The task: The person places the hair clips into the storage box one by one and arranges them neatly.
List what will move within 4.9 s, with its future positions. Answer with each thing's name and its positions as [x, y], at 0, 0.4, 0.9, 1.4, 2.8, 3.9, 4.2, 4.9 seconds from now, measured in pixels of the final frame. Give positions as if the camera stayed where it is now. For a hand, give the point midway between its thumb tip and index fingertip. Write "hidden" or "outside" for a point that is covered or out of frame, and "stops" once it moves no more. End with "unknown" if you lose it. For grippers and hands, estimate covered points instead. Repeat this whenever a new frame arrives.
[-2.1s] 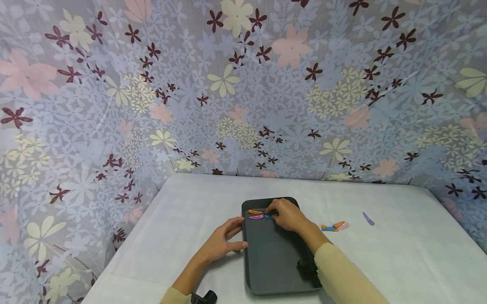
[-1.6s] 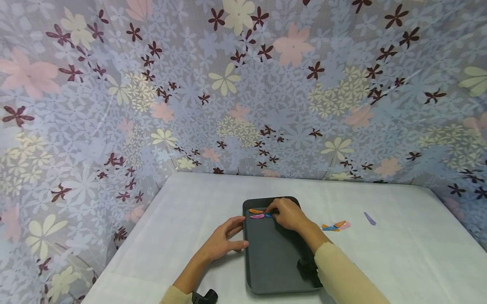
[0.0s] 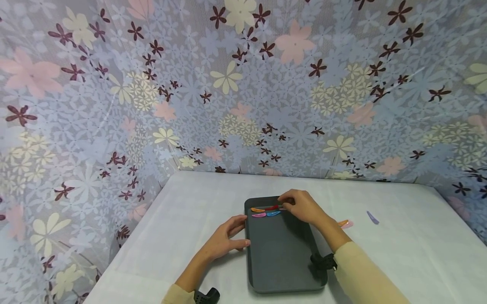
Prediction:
right hand: [286, 202] [287, 200] [292, 200] [309, 204] [340, 216] [342, 220] [343, 220] [349, 222]

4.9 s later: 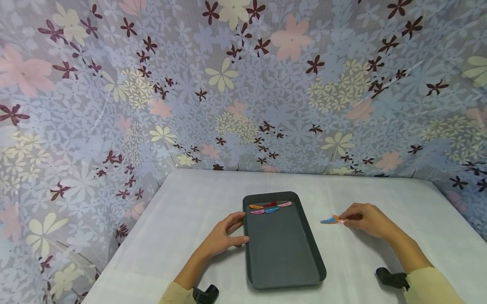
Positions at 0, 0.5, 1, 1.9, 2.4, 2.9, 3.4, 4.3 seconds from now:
light pink hair clip: [343, 221] [344, 221] [344, 223] [342, 223] [340, 224] [337, 220] [325, 213] [311, 208]
right hand: [346, 220] [349, 221] [348, 222] [348, 223] [347, 223] [342, 220] [331, 215] [316, 208]

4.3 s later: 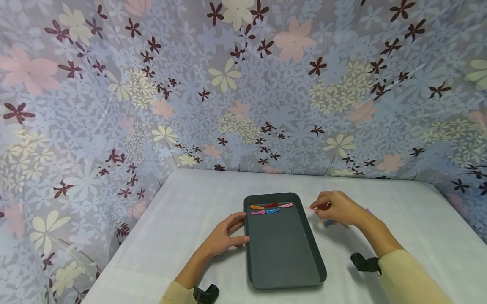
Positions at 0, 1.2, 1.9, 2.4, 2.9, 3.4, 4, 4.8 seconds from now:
light pink hair clip: [312, 209] [291, 207] [284, 207] stops
right hand: [317, 209] [299, 206] [292, 206] stops

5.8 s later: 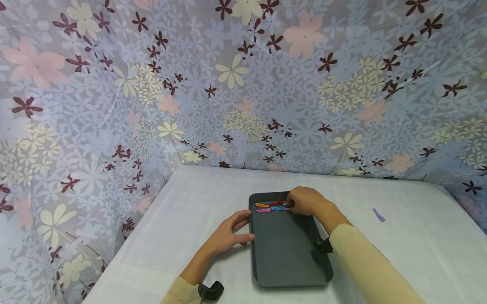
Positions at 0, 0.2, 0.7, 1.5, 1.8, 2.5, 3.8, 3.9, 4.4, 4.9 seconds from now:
right hand: [296, 208] [296, 207] [299, 207] [297, 203] [303, 200] [319, 205] [340, 220] stops

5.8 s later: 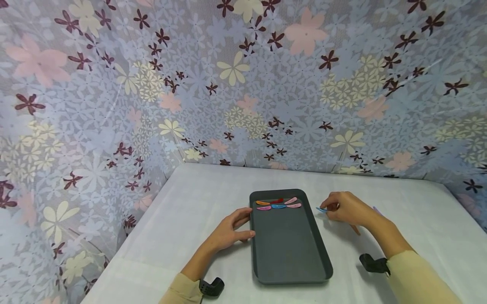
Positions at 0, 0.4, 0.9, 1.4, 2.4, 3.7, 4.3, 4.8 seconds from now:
blue hair clip: [322, 210] [316, 208] [308, 207] [301, 205] [285, 205] [267, 212] [260, 214] [259, 215]
right hand: [329, 211] [323, 208] [315, 207] [307, 204] [292, 205] [273, 212] [269, 212] [266, 213]

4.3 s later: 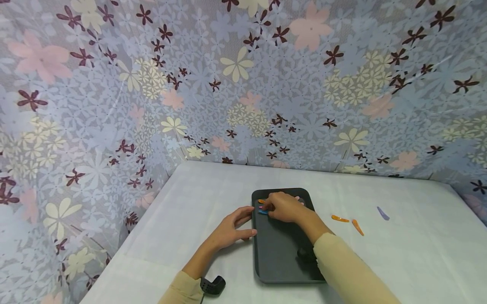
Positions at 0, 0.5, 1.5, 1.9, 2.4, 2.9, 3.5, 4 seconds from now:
right hand: [272, 211] [269, 211] [273, 209] [278, 205] [287, 202] [299, 199] [317, 195] [332, 207]

